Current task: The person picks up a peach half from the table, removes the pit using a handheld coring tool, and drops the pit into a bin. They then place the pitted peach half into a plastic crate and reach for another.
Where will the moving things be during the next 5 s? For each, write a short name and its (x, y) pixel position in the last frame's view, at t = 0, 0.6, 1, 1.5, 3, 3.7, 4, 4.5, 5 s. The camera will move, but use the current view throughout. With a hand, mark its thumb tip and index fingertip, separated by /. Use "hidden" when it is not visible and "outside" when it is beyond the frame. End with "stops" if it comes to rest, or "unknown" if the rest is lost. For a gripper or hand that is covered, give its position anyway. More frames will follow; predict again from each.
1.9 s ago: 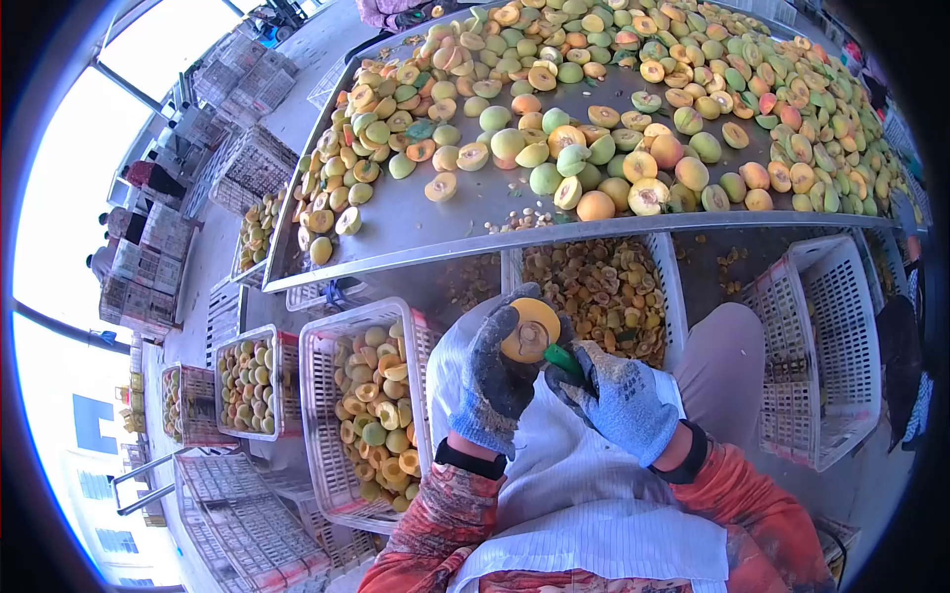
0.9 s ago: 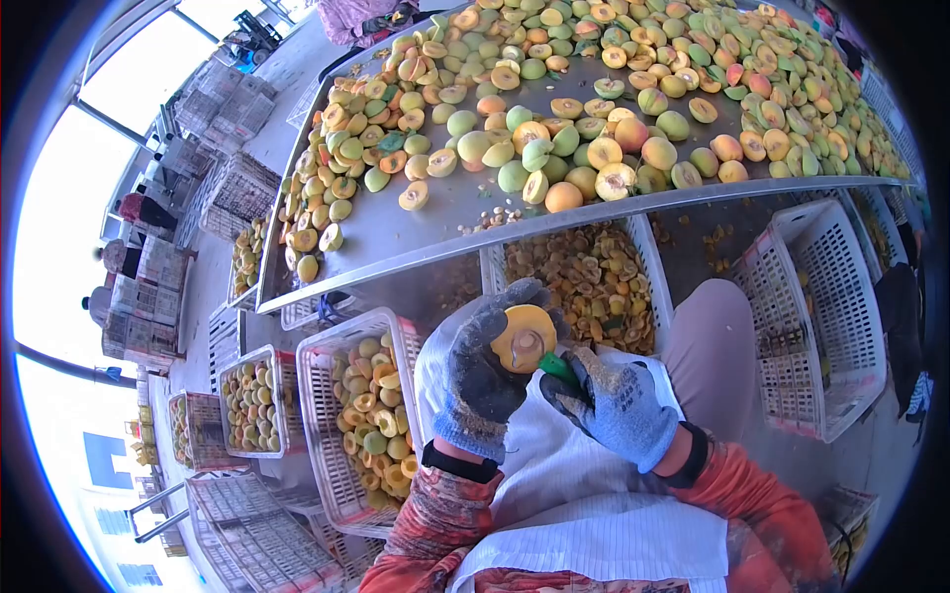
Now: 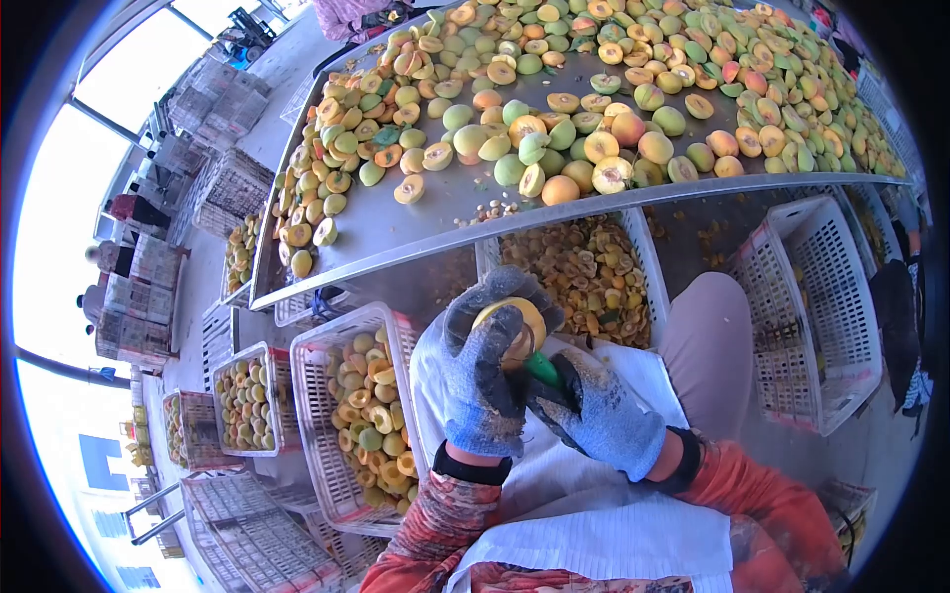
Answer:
green-handled coring tool: (542, 368) (542, 365) (571, 320) (563, 350) (564, 382) (573, 376) (570, 359) (595, 331) (563, 360)
yellow peach half: (514, 331) (518, 332) (537, 317) (526, 329) (534, 354) (553, 342) (540, 337) (526, 327) (531, 342)
left hand: (509, 319)/(513, 281) (518, 318)/(517, 285) (548, 310)/(538, 274) (510, 307)/(526, 288) (504, 343)/(525, 294) (530, 333)/(539, 276) (522, 306)/(556, 289) (523, 327)/(530, 288) (512, 323)/(530, 295)
right hand: (530, 401)/(549, 369) (536, 401)/(548, 369) (559, 352)/(571, 349) (572, 374)/(584, 348) (566, 390)/(555, 417) (569, 391)/(546, 412) (558, 390)/(565, 389) (587, 366)/(599, 321) (566, 384)/(586, 365)

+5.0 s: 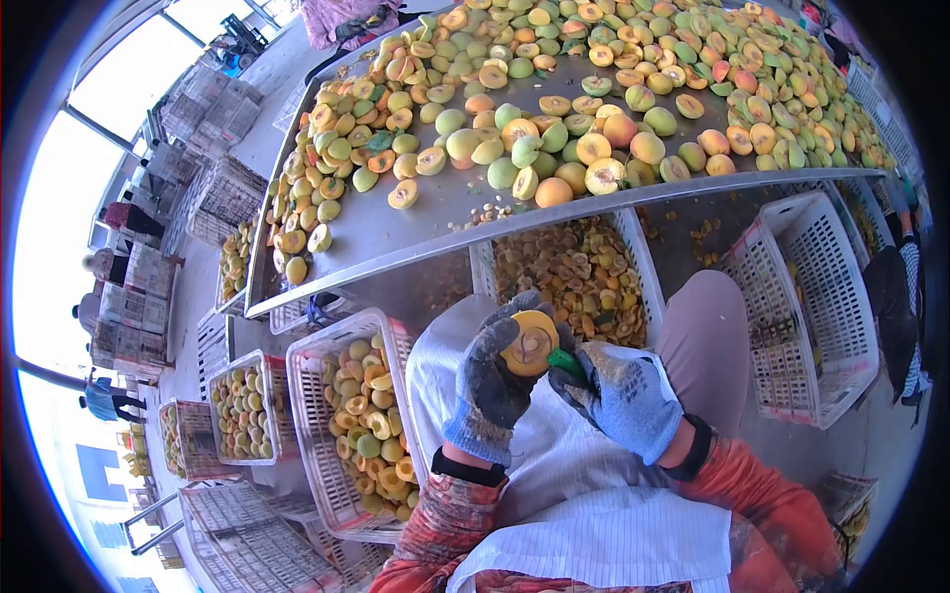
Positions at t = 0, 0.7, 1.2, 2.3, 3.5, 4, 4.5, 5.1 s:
green-handled coring tool: (561, 360) (570, 380) (558, 369) (591, 275) (564, 344) (605, 302) (573, 293) (584, 298)
yellow peach half: (528, 342) (543, 358) (534, 333) (516, 277) (550, 314) (367, 383) hidden hidden
yellow peach half: (402, 194) (402, 194) (402, 194) (402, 194) (402, 194) (402, 194) (402, 194) (426, 194)
left hand: (509, 324)/(526, 296) (527, 341)/(532, 309) (509, 310)/(518, 294) (479, 257)/(507, 247) (520, 275)/(546, 270) (341, 362)/(351, 354) (309, 345)/(308, 339) (429, 198)/(412, 176)
right hand: (564, 385)/(584, 365) (563, 409)/(566, 414) (558, 388)/(564, 350) (584, 309)/(586, 299) (579, 369)/(581, 333) (588, 325)/(588, 307) (567, 308)/(570, 281) (582, 317)/(586, 291)

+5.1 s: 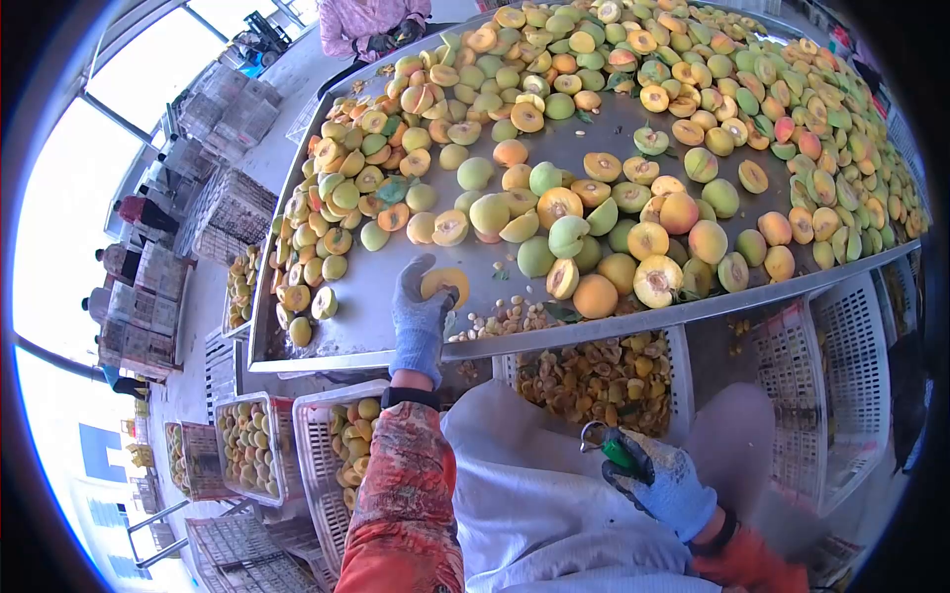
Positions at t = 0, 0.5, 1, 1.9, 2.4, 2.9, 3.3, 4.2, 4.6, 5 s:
green-handled coring tool: (616, 452) (590, 516) (596, 535) (594, 528) (604, 539) (602, 488) (606, 483) (631, 438) (648, 435) (656, 454)
yellow peach half: (444, 288) (536, 492) (578, 555) (582, 529) (590, 498) (583, 437) (574, 431) hidden hidden hidden
yellow-green peach half: (563, 279) (563, 279) (563, 279) (563, 279) (563, 279) (563, 279) (563, 279) (563, 279) (564, 277) (546, 300)
left hand: (447, 290)/(428, 260) (506, 474)/(551, 444) (576, 542)/(574, 500) (591, 511)/(565, 478) (581, 466)/(591, 453) (571, 406)/(570, 396) (568, 386)/(577, 382) (483, 296)/(483, 292) (570, 287)/(541, 243) (541, 307)/(527, 277)
right hand: (610, 477)/(619, 442) (587, 542)/(604, 508) (589, 563)/(611, 532) (586, 551)/(610, 516) (603, 556)/(585, 560) (601, 496)/(582, 508) (616, 466)/(578, 500) (626, 460)/(635, 451) (642, 454)/(645, 453) (642, 484)/(644, 470)

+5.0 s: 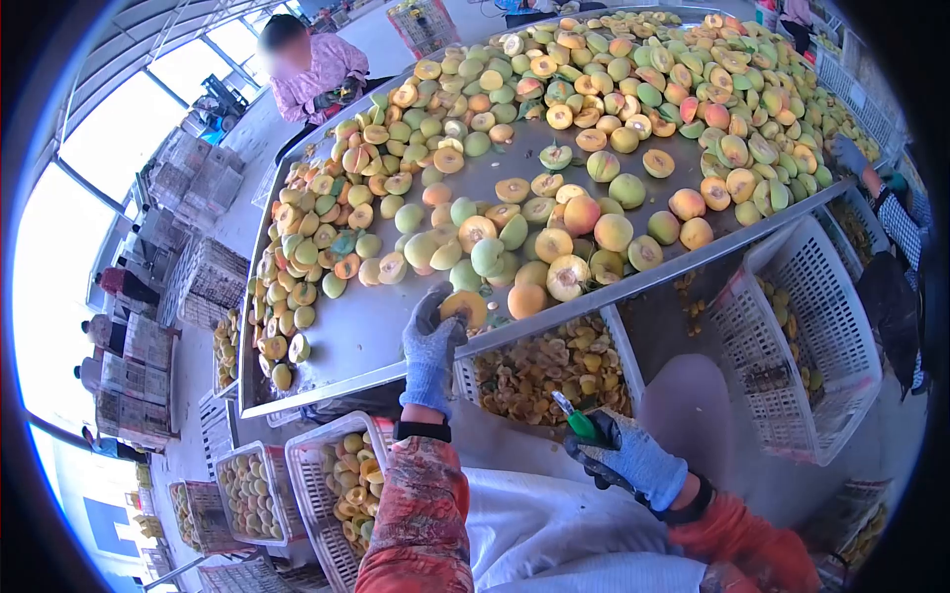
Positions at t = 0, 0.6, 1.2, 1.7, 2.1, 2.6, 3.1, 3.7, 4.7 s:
green-handled coring tool: (580, 424) (508, 478) (495, 521) (510, 502) (514, 499) (538, 426) (516, 455) (536, 444) (569, 413)
yellow-green peach half: (463, 310) (461, 474) (465, 507) (481, 480) (493, 465) (509, 416) (476, 446) hidden hidden
orange peach half: (527, 301) (527, 301) (527, 301) (527, 301) (527, 301) (527, 301) (527, 301) (527, 301) (464, 347)
left hand: (458, 316)/(446, 295) (427, 452)/(468, 435) (434, 489)/(452, 468) (455, 455)/(474, 444) (486, 441)/(494, 435) (494, 410)/(499, 382) (448, 418)/(482, 402) (370, 485)/(370, 475) (488, 352)/(470, 321)
right hand: (571, 452)/(574, 442) (525, 495)/(522, 461) (488, 547)/(506, 515) (506, 526)/(518, 491) (514, 533)/(519, 510) (527, 441)/(524, 429) (526, 474)/(532, 439) (524, 471)/(539, 443) (563, 436)/(568, 391)

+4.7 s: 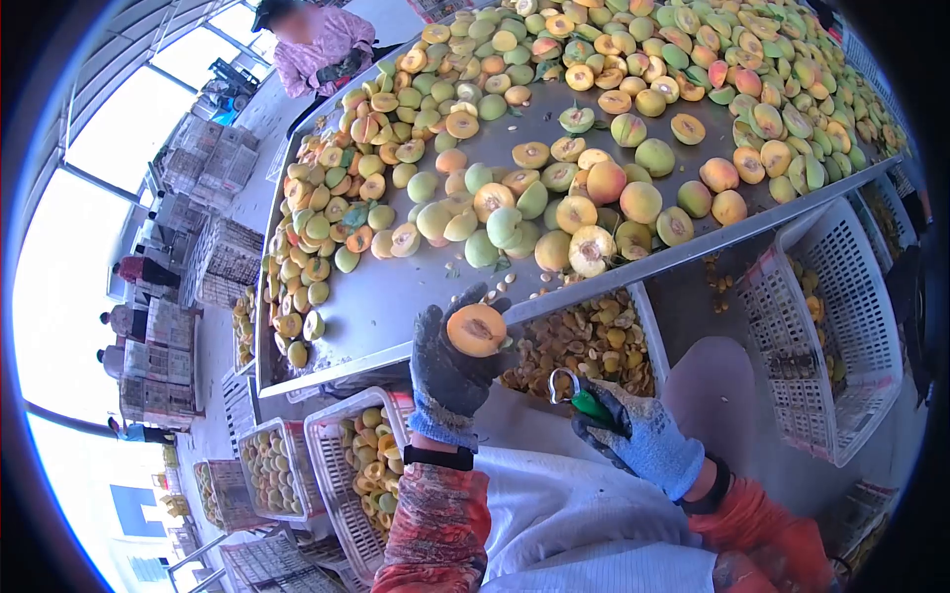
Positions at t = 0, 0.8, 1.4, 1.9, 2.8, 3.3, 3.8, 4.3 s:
green-handled coring tool: (588, 405) (525, 489) (517, 516) (530, 492) (530, 493) (559, 439) (594, 362) (592, 388)
orange peach half: (477, 329) (465, 474) (495, 494) (501, 476) (508, 454) (534, 387) (416, 414) hidden
left hand: (502, 336)/(484, 300) (471, 474)/(473, 447) (474, 471)/(495, 456) (482, 452)/(502, 446) (495, 414)/(506, 415) (512, 339)/(536, 342) (383, 392)/(414, 386) (431, 284)/(420, 272)
right hand: (580, 430)/(588, 380) (528, 513)/(542, 476) (514, 532)/(527, 505) (534, 517)/(548, 479) (530, 529)/(527, 502) (557, 478)/(540, 448) (581, 384)/(599, 355) (587, 418)/(602, 402)

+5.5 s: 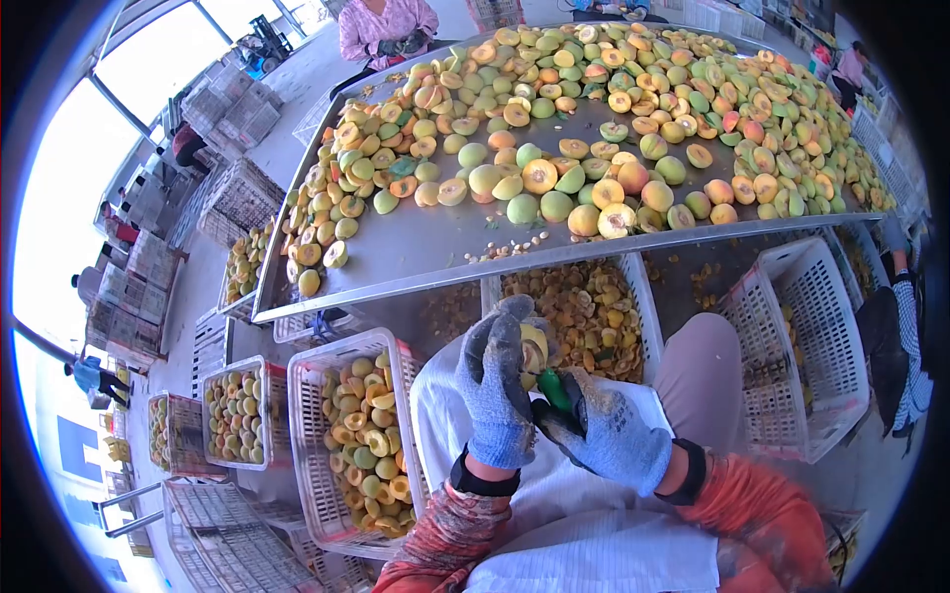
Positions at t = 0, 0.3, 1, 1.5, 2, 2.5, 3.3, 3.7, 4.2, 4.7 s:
green-handled coring tool: (552, 388) (554, 397) (556, 365) (560, 396) (558, 385) (592, 366) (618, 303) (593, 320) (563, 347) (553, 372)
green peach half: (530, 354) (534, 375) (532, 350) (538, 364) (543, 346) (573, 342) (540, 296) (561, 328) (547, 321) (548, 335)
left hand: (531, 341)/(517, 309) (534, 357)/(530, 332) (508, 324)/(522, 306) (518, 326)/(536, 314) (518, 315)/(535, 310) (571, 304)/(581, 309) (523, 270)/(546, 271) (551, 296)/(569, 292) (522, 290)/(555, 284) (521, 308)/(552, 294)
right hand: (546, 414)/(560, 370) (554, 423)/(563, 389) (564, 399)/(576, 353) (554, 438)/(559, 413) (567, 418)/(568, 404) (593, 403)/(588, 392) (604, 327)/(608, 319) (588, 336)/(592, 311) (567, 380)/(582, 338) (559, 404)/(565, 357)

